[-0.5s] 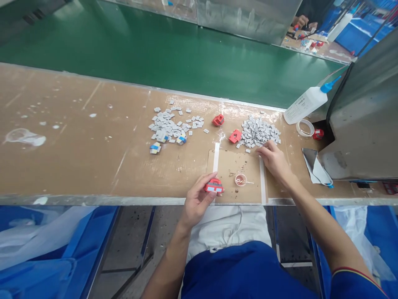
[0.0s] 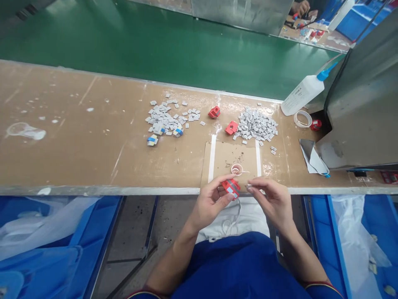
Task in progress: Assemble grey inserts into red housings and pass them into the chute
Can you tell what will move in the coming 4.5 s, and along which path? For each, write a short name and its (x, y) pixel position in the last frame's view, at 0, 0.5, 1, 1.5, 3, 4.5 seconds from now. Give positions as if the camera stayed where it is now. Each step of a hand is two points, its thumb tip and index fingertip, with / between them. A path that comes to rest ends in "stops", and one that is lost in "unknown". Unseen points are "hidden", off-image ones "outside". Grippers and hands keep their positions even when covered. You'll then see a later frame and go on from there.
red plastic housing: (231, 187) (235, 188) (233, 186) (230, 185) (222, 185) (386, 176)
small grey insert: (248, 185) (243, 188) (239, 185) hidden hidden hidden
left hand: (234, 196)/(235, 177) (240, 198)/(238, 177) (236, 193)/(236, 175) (233, 192)/(236, 176) (223, 194)/(227, 179) (218, 118)/(216, 115)
right hand: (249, 188)/(247, 183) (245, 190)/(243, 190) (242, 184)/(240, 189) (243, 189)/(235, 193) (230, 191)/(230, 199) (381, 171)/(388, 174)

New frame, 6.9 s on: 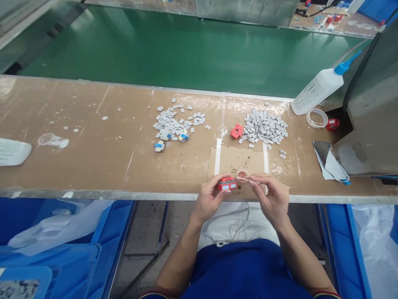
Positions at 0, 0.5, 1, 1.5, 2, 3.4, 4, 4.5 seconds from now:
red plastic housing: (228, 184) (222, 181) (219, 187) (218, 192) (236, 210) (244, 211) (239, 212) (237, 209)
small grey insert: hidden hidden hidden (254, 150) (247, 203) (243, 199) hidden hidden
left hand: (230, 189)/(230, 176) (221, 185)/(226, 170) (223, 188)/(228, 173) (220, 194)/(227, 175) (242, 210)/(243, 188) (242, 209)/(245, 188) (238, 212)/(242, 193) (236, 212)/(239, 193)
right hand: (251, 182)/(249, 181) (252, 150)/(249, 148) (245, 143)/(248, 146) (257, 151)/(256, 153) (250, 204)/(249, 206) (248, 206)/(240, 203) (244, 206)/(239, 209) (241, 205)/(239, 211)

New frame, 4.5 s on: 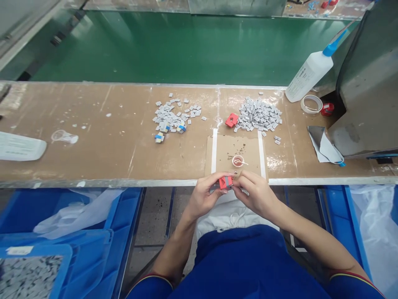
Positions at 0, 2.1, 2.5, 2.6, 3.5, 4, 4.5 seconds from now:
red plastic housing: (226, 182) outside hidden hidden hidden hidden hidden
red plastic housing: (232, 120) (215, 150) (223, 157) (217, 158) (219, 166) stops
thin glue applicator stick: (243, 163) (243, 163) (243, 163) (243, 163) (245, 158) (228, 160) (232, 159)
left hand: (230, 191)/(233, 176) (224, 151)/(217, 146) (220, 158)/(223, 146) (216, 161)/(219, 148) (224, 168)/(222, 159) stops
right hand: (234, 185)/(233, 191) (362, 173)/(355, 171) (259, 169)/(259, 160) (246, 167)/(241, 162) (250, 155)/(252, 157) (231, 163)/(230, 162) (238, 161)/(236, 159)

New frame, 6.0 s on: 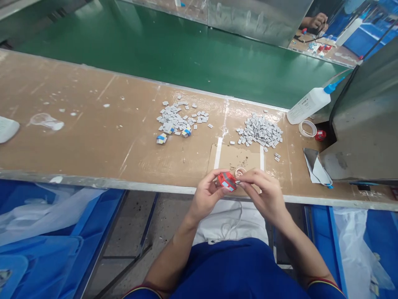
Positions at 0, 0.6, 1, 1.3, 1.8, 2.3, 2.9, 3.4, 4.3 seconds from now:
red plastic housing: (227, 181) (231, 182) (230, 182) (230, 182) (227, 181) (228, 186) (232, 194) (231, 194) (237, 197)
left hand: (231, 189)/(229, 173) (237, 190)/(235, 174) (236, 189)/(235, 174) (237, 190)/(237, 174) (237, 186)/(234, 172) (233, 198)/(235, 179) (236, 203)/(243, 186) (235, 204)/(242, 189) (240, 211)/(248, 192)
right hand: (243, 181)/(237, 180) (245, 182)/(240, 184) (245, 183)/(242, 187) (245, 183)/(243, 188) (242, 183)/(235, 189) (242, 194)/(238, 194) (246, 198)/(244, 204) (244, 199)/(241, 205) (252, 207)/(251, 218)

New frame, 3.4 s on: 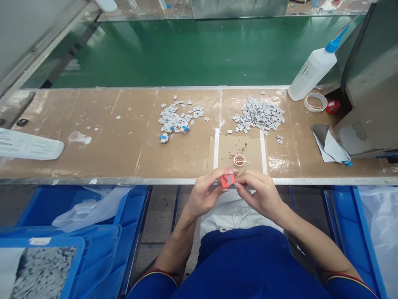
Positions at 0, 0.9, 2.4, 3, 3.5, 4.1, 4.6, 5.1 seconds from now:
red plastic housing: (228, 180) (234, 183) outside outside stops
handful of blue and white toy parts: hidden hidden (360, 284) (360, 284) (356, 277) (342, 272) (339, 270) (357, 279)
white liner sheet: (381, 226) (381, 226) (381, 226) (377, 222) (393, 233) stops
left hand: (229, 189)/(235, 173) (233, 195)/(241, 176) outside/(376, 218) (378, 210)/(374, 205) (359, 238)/(358, 238) (359, 282)/(353, 272) (367, 288)/(356, 281) outside/(375, 292)
right hand: (237, 183)/(235, 189) (243, 190)/(243, 200) outside outside/(396, 250) (379, 294)/(374, 287) (350, 286)/(347, 278) (345, 277)/(346, 271) (367, 291)/(367, 286)

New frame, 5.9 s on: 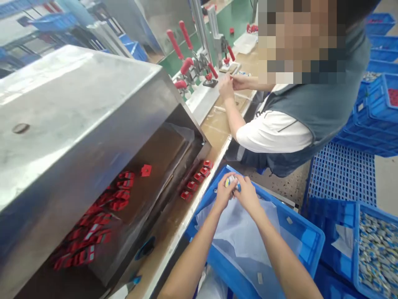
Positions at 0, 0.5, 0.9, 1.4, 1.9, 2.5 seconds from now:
handful of blue and white toy parts: (233, 183) (217, 132) (215, 129) stops
left hand: (238, 179)/(236, 174) (216, 129)/(212, 125) (209, 129)/(204, 124) (233, 169)/(236, 164) (228, 194)/(224, 191) (266, 197)/(260, 192)
right hand: (236, 188)/(233, 176) (218, 131)/(216, 125) (218, 129)/(219, 120) (285, 231)/(284, 225) (290, 226)/(285, 218) (261, 272)/(260, 268)

